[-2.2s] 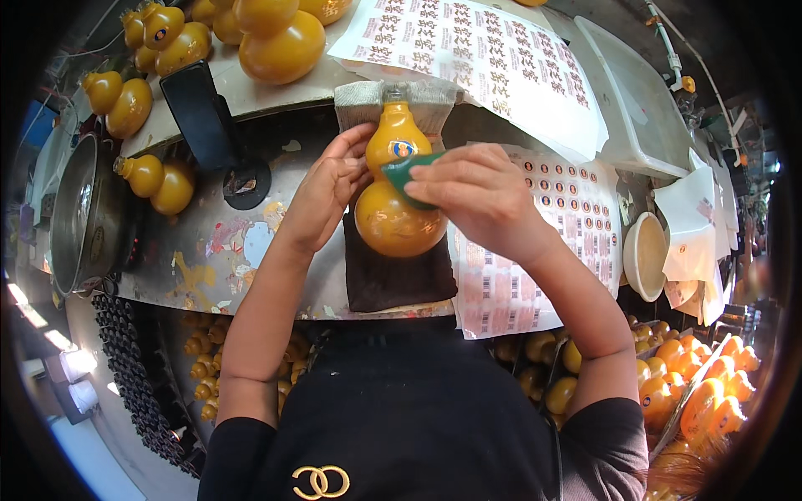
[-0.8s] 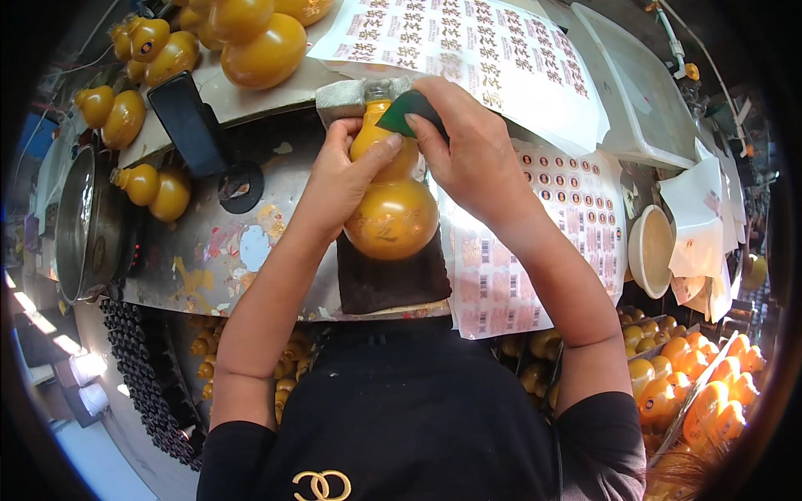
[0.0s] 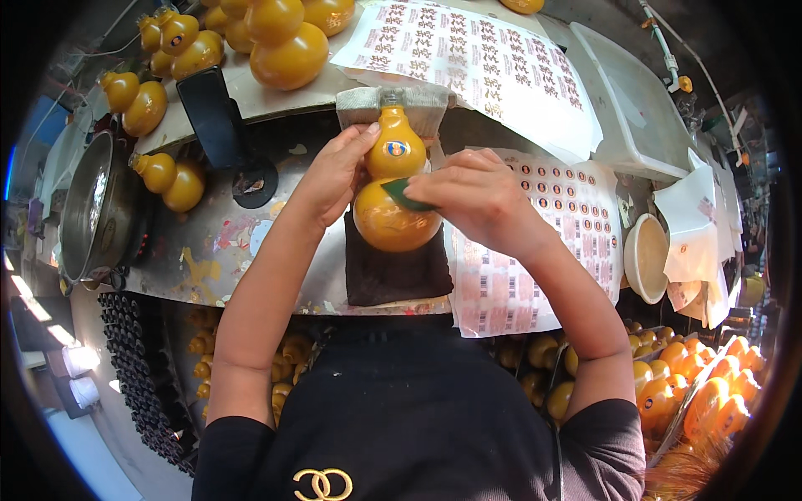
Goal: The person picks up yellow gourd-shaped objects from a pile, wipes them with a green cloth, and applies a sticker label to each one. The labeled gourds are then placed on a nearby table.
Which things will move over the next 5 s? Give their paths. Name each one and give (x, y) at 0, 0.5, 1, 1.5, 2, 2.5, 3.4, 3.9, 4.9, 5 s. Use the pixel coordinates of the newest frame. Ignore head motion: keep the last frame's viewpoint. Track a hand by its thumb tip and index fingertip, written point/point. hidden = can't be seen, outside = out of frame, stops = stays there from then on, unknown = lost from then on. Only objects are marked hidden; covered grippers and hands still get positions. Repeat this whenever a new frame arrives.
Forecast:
yellow gourd-shaped bottle: (397, 184) (397, 180) (398, 183) (399, 185) (400, 286) (401, 293) (398, 180) stops
green squeegee card: (406, 194) (393, 173) (432, 152) (451, 104) (525, 174) (531, 196) (507, 229) (573, 255) (521, 374) (539, 361)
barcode decal label: hidden hidden hidden hidden hidden hidden hidden hidden (542, 331) (556, 317)
left hand: (373, 123)/(389, 127) (377, 124)/(388, 127) (386, 140)/(390, 129) (384, 96)/(381, 80) (366, 359)/(360, 370) (365, 384)/(364, 392) (400, 211)/(372, 123) (394, 236)/(412, 170) (388, 236)/(353, 166) (391, 239)/(354, 167)
right hand: (440, 204)/(421, 189) (417, 193)/(399, 181) (436, 146)/(448, 133) (455, 103)/(462, 87) (542, 166)/(538, 152) (546, 185)/(543, 169) (515, 189)/(506, 208) (579, 212)/(573, 203) (542, 339)/(545, 340) (561, 329)/(566, 328)

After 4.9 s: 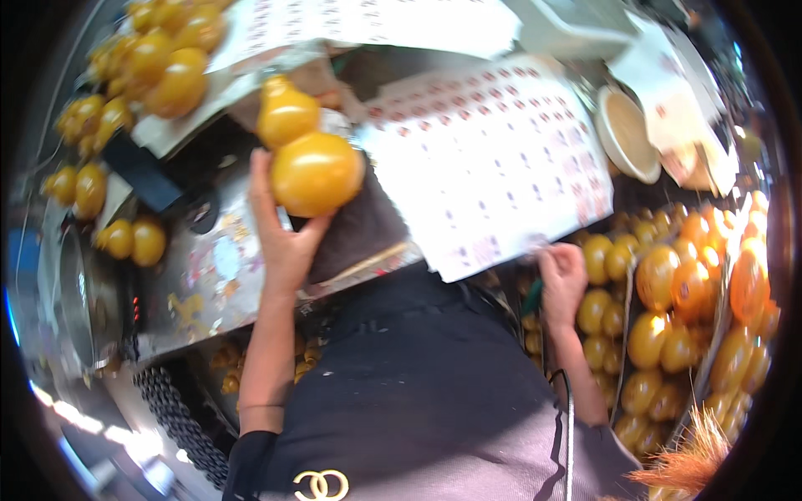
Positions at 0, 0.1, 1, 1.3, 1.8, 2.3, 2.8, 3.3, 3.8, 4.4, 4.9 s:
green squeegee card: (533, 298) (545, 278) (382, 189) (376, 176) (411, 217) (405, 223) (402, 228) (402, 227) (404, 199) (372, 195) (325, 218)
barcode decal label: (539, 244) (546, 225) (310, 193) (317, 178) (321, 176) (322, 179) (320, 184) (321, 181) (327, 183) (327, 185) (335, 178)
left hand: (327, 205)/(259, 153) (332, 206)/(262, 154) (340, 220)/(273, 151) (298, 185)/(277, 147) (303, 188)/(283, 147) (307, 191)/(283, 148) (306, 197)/(282, 148) (312, 195)/(283, 147) (310, 195)/(283, 148) (310, 191)/(287, 151) (283, 180)/(292, 151)
right hand: (542, 253)/(546, 254) (557, 235)/(562, 232) (309, 184)/(275, 160) (298, 138)/(304, 92) (330, 178)/(356, 135) (329, 184)/(356, 135) (328, 189)/(356, 138) (331, 192)/(358, 138) (365, 142)/(362, 141) (367, 193)/(381, 180) (339, 235)/(332, 237)

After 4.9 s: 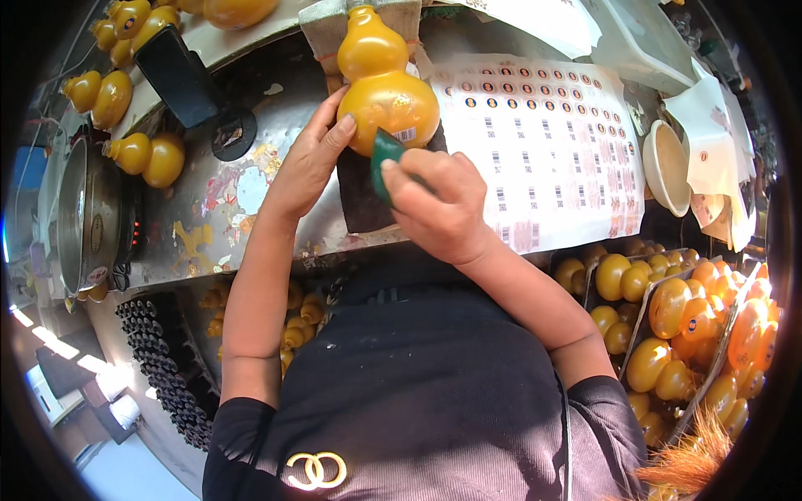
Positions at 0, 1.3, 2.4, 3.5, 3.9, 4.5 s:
green squeegee card: (390, 163) (464, 169) (456, 184) (460, 110) (410, 59) (360, 168)
left hand: (350, 113)/(358, 90) (373, 95)/(356, 82) (362, 106)/(357, 85) (392, 85)/(359, 62) (356, 77)/(362, 66) (360, 88)/(373, 72)
right hand: (398, 185)/(394, 184) (406, 96)/(416, 100) (417, 104)/(411, 99) (469, 91)/(464, 72) (419, 55)/(417, 25) (376, 209)/(356, 190)

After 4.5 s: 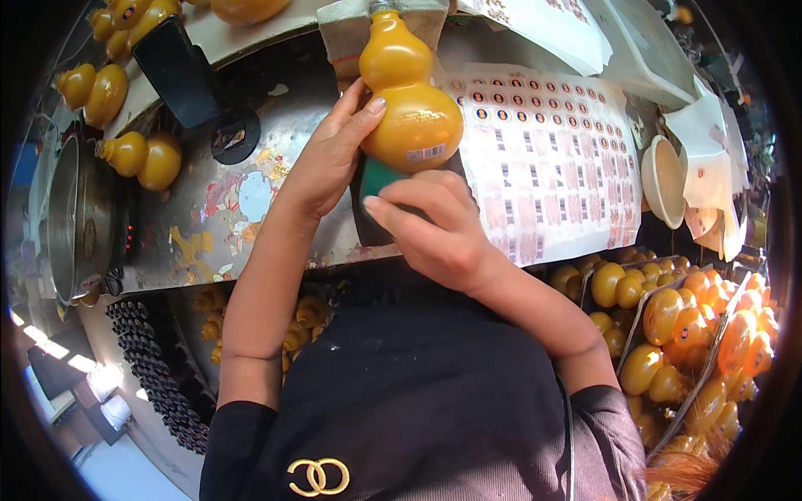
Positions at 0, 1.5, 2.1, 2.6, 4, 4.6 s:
yellow gourd-shaped bottle: (406, 98) (418, 98) (419, 93) (409, 83) (113, 271) (106, 92)
green squeegee card: (381, 182) (463, 161) (484, 116) (444, 112) (466, 115) (477, 127)
left hand: (383, 97)/(391, 78) (386, 134)/(360, 83) (391, 115)/(366, 84) (344, 74)/(340, 52) (89, 268)/(86, 271) (81, 63)/(75, 73)
right hand: (395, 224)/(378, 205) (465, 167)/(480, 161) (477, 112)/(494, 111) (452, 119)/(440, 83) (465, 100)/(462, 81) (471, 115)/(471, 96)

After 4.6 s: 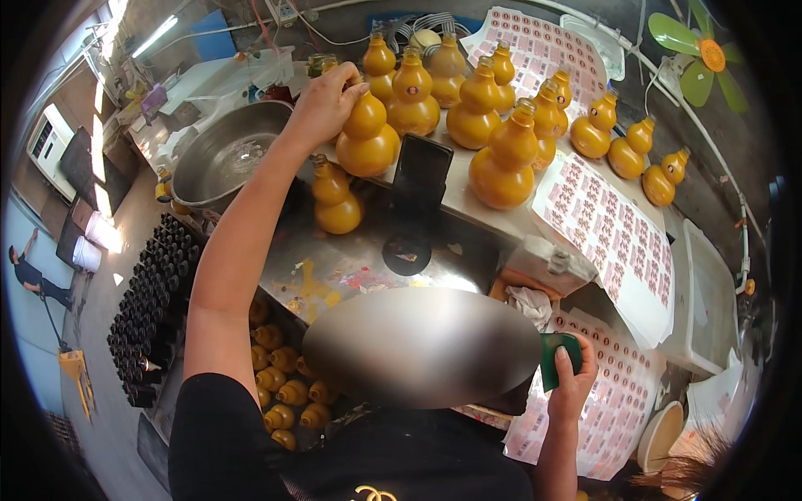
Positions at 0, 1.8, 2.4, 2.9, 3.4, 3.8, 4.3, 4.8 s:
yellow gourd-shaped bottle: (335, 200) (225, 159) (231, 158) (229, 158) (198, 145) (427, 284) (527, 320) (512, 314)
green squeegee card: (558, 359) (538, 356) (535, 365) (539, 369) (553, 374) (512, 415) (548, 369) (551, 438)
left hand: (363, 87)/(352, 85) (221, 134)/(221, 126) (229, 157)/(231, 155) (235, 149)/(235, 145) (176, 115)/(169, 112) (422, 182)/(429, 185) (516, 354)/(536, 296) (497, 349)/(536, 314)
right hand: (560, 351)/(566, 338) (542, 347)/(544, 334) (542, 355)/(545, 344) (545, 361)/(549, 349) (575, 363)/(566, 356) (520, 376)/(530, 342) (576, 323)/(570, 312) (581, 410)/(583, 398)

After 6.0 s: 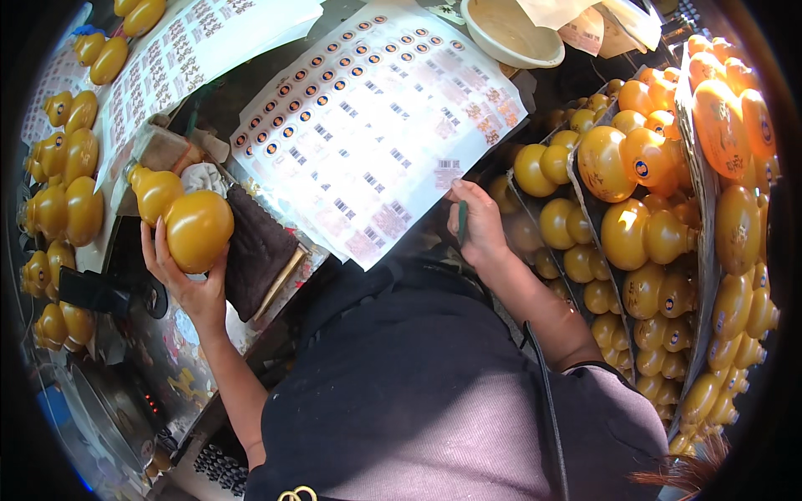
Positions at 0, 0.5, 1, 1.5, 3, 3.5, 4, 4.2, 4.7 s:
green squeegee card: (462, 222) (483, 209) (313, 190) (233, 189) (291, 230) (293, 234) (294, 237) (290, 237) (256, 197)
barcode decal label: (447, 173) (465, 153) (231, 197) (192, 259) (211, 236) stops
left hand: (220, 242)/(161, 218) (234, 245)/(157, 232) (234, 244)/(158, 228) (235, 243)/(159, 223) (195, 252)/(176, 219) (199, 252)/(176, 220) (202, 256)/(173, 220) (198, 252)/(174, 219) (195, 252)/(173, 219)
right hand: (457, 183)/(451, 189) (475, 159)/(475, 162) (253, 186)/(256, 176) (193, 241)/(192, 221) (214, 225)/(228, 185) (217, 230)/(229, 184) (220, 236)/(227, 187) (215, 233)/(226, 186) (232, 183)/(231, 173)

